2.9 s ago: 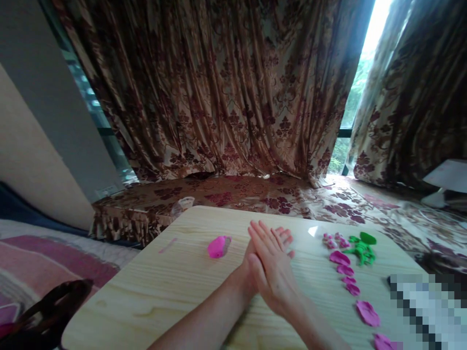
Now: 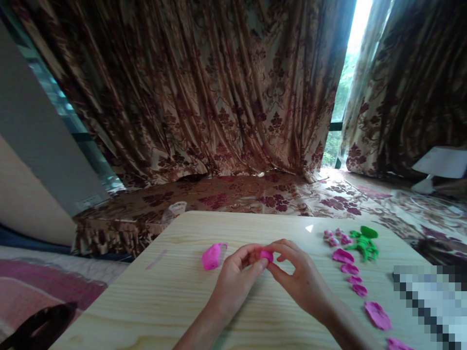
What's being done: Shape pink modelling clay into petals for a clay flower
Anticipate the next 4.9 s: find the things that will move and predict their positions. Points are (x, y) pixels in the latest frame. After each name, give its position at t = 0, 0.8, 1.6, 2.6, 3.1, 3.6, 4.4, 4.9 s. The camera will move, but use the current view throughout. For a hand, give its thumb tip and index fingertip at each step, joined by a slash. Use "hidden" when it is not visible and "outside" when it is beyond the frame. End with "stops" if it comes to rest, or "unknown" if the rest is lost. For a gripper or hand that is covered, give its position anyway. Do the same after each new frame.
small pink clay piece: (266, 256) (274, 265) (286, 335) (281, 335) (284, 333) (280, 337) outside outside
left hand: (267, 259)/(268, 250) (274, 267)/(274, 256) outside/(293, 330) outside/(286, 320) outside/(287, 319) outside/(284, 329) outside/(287, 331) outside
right hand: (270, 264)/(264, 255) (273, 273)/(263, 262) (288, 340)/(282, 318) (292, 341)/(281, 319) (291, 342)/(281, 324) (292, 340)/(280, 315) outside/(286, 343) outside

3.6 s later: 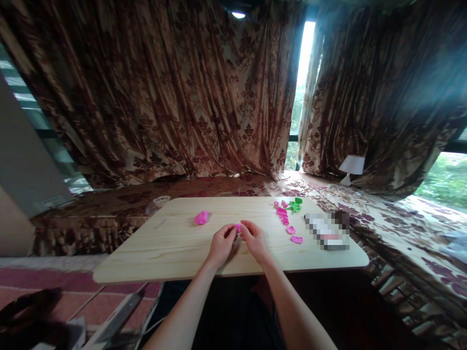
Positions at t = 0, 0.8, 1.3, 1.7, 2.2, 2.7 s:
small pink clay piece: (238, 227) (240, 227) (239, 237) (235, 240) (237, 242) (237, 244)
left hand: (238, 230)/(240, 227) (239, 227)/(241, 226) (238, 238)/(237, 233) (233, 242)/(232, 236) (233, 247)/(237, 241) (233, 248)/(237, 243)
right hand: (242, 226)/(239, 224) (243, 228)/(240, 226) (241, 237)/(239, 234) (240, 241)/(237, 234) (241, 242)/(238, 237) (239, 247)/(235, 244)

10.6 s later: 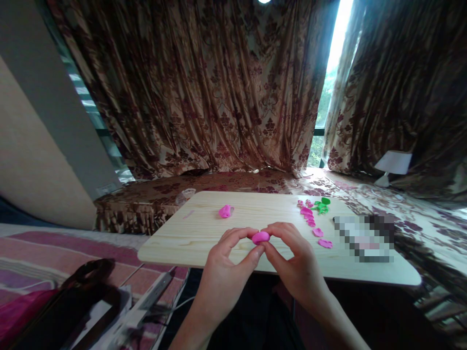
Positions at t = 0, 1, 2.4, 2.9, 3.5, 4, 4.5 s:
right hand: (266, 243)/(262, 237) (268, 240)/(262, 228) (268, 239)/(263, 230) (264, 243)/(259, 229) (265, 241)/(260, 237) (263, 241)/(259, 227) (264, 242)/(259, 232)

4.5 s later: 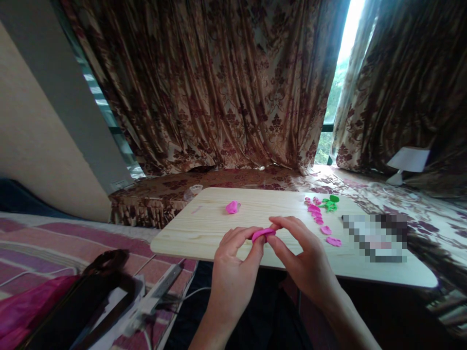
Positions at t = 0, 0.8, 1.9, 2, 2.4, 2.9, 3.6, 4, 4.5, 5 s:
right hand: (273, 237)/(269, 226) (273, 236)/(268, 238) (277, 231)/(270, 228) (276, 232)/(269, 226) (275, 234)/(270, 236) stops

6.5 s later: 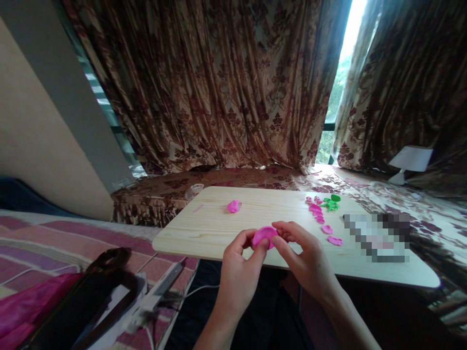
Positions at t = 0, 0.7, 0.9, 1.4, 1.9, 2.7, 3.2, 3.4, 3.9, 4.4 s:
small pink clay piece: (265, 237) (267, 238) (266, 241) (270, 247) (269, 246) (272, 246) (273, 245) (269, 245) (271, 245) (267, 247)
right hand: (276, 237)/(271, 231) (276, 237)/(269, 237) (274, 238)/(270, 235) (275, 237)/(270, 235) (273, 239)/(270, 242) (281, 234)/(273, 231) (283, 230)/(274, 233) (276, 237)/(272, 241) (281, 234)/(274, 240) (275, 239)/(272, 237)

